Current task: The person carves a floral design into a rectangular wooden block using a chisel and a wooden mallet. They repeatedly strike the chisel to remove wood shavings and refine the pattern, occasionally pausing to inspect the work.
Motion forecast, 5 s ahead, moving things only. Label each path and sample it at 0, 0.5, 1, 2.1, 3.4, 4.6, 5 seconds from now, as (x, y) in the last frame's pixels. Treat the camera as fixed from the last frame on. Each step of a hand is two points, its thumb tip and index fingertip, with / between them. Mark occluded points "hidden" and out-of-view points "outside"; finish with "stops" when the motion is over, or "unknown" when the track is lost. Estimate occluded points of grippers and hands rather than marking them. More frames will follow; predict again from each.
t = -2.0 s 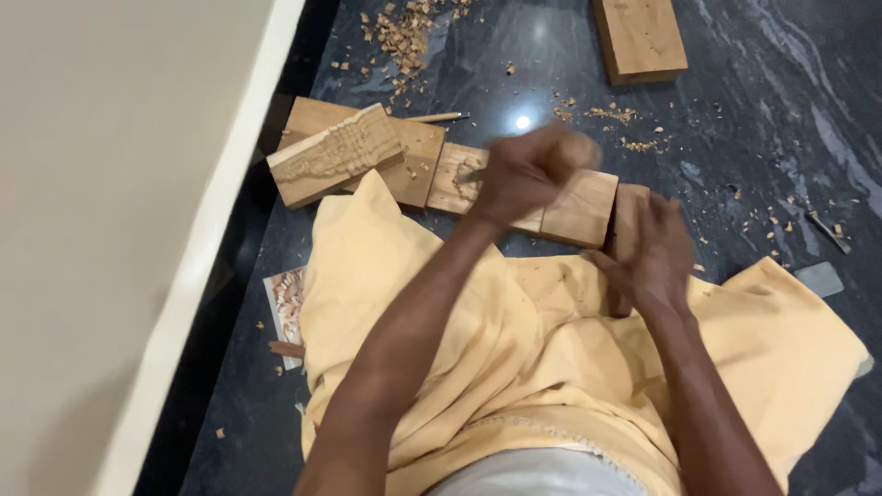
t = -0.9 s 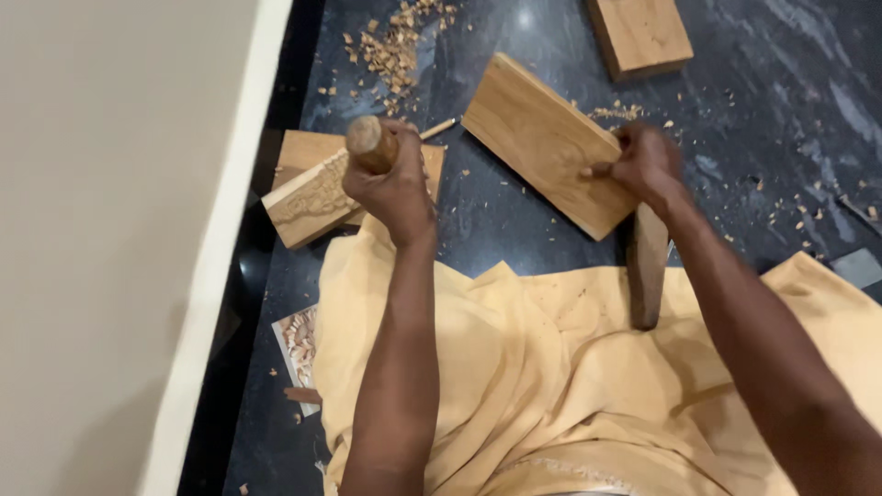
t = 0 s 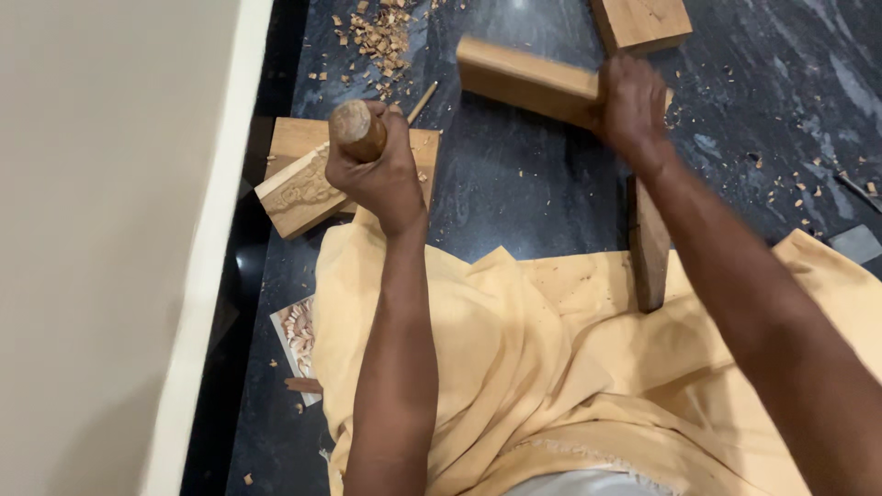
carved rectangular wooden block: (554, 88) (549, 237) (565, 141) (532, 190) (527, 206) stops
wooden-handled chisel: (372, 147) (380, 137) (373, 142) (374, 147) (410, 139) (371, 144) (385, 143)
dark wooden mallet: (650, 242) (650, 242) (650, 242) (650, 242) (652, 240) (668, 233) (667, 229)
left hand: (390, 110)/(383, 108) (398, 102)/(390, 96) (393, 109)/(389, 104) (394, 112)/(392, 107) (434, 108)/(426, 106) (369, 93)/(370, 103) (393, 89)/(388, 98)
right hand: (588, 101)/(603, 75) (591, 240)/(568, 210) (603, 142)/(575, 119) (528, 238)/(552, 151) (625, 275)/(666, 220) (662, 253)/(659, 247) (662, 243)/(656, 241)

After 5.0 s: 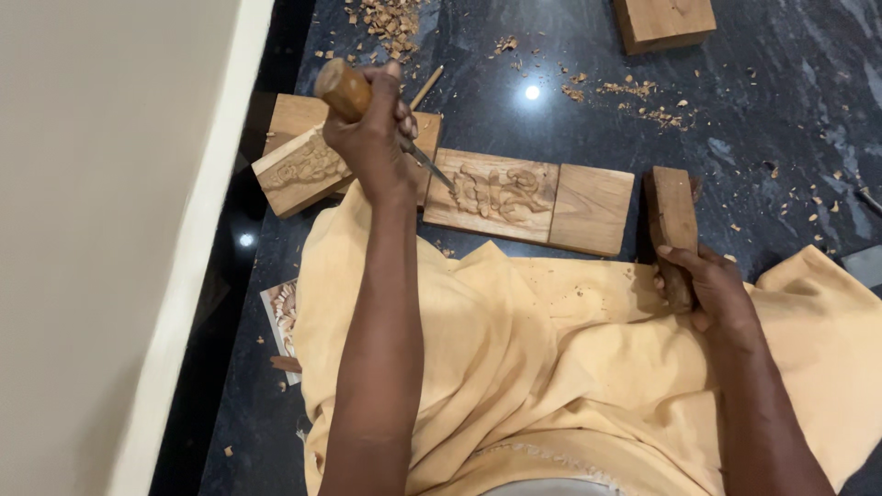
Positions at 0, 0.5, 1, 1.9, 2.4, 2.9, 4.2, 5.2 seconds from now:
wooden-handled chisel: (383, 125) (421, 115) (368, 113) (367, 123) (354, 117) (351, 125) (404, 110) (566, 113)
dark wooden mallet: (673, 236) (671, 236) (669, 233) (669, 232) (666, 235) (661, 236) (669, 253) (669, 253)
left hand: (394, 68)/(388, 78) (455, 74)/(437, 66) (386, 62)/(372, 59) (363, 60)/(367, 71) (361, 54)/(361, 66) (352, 61)/(350, 71) (406, 72)/(393, 67) (342, 112)/(344, 107)
right hand: (667, 250)/(662, 248) (665, 246)/(660, 252) (664, 245)/(661, 247) (666, 246)/(661, 244) (668, 247)/(665, 248) (665, 252)/(664, 249) (624, 260)/(674, 236) (560, 125)/(572, 91)

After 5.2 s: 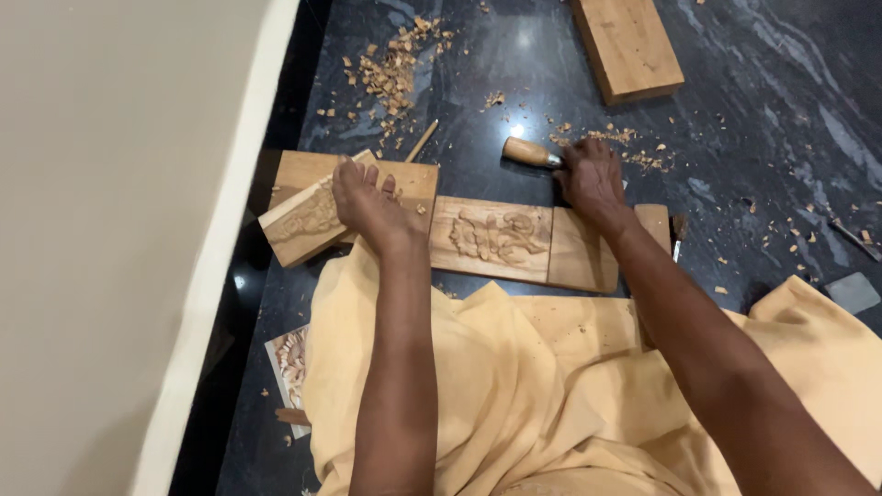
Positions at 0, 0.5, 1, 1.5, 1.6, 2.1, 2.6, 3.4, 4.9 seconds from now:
carved rectangular wooden block: (524, 244) (530, 241) (584, 194) (599, 268) (594, 267) (602, 282) (591, 279) (593, 284) (532, 238)
left hand: (346, 166)/(346, 160) (383, 172)/(371, 178) (555, 200)/(562, 190) (564, 248)/(570, 249) (560, 245)/(562, 247) (565, 256)/(576, 260) (551, 243)/(562, 253) (584, 233)/(584, 230) (494, 205)/(483, 196)
right hand: (550, 170)/(559, 139) (523, 285)/(513, 192) (543, 247)/(666, 163) (613, 252)/(671, 202) (649, 242)/(679, 197) (640, 270)/(705, 205) (659, 266)/(688, 213) (680, 247)/(680, 223) (564, 189)/(573, 167)

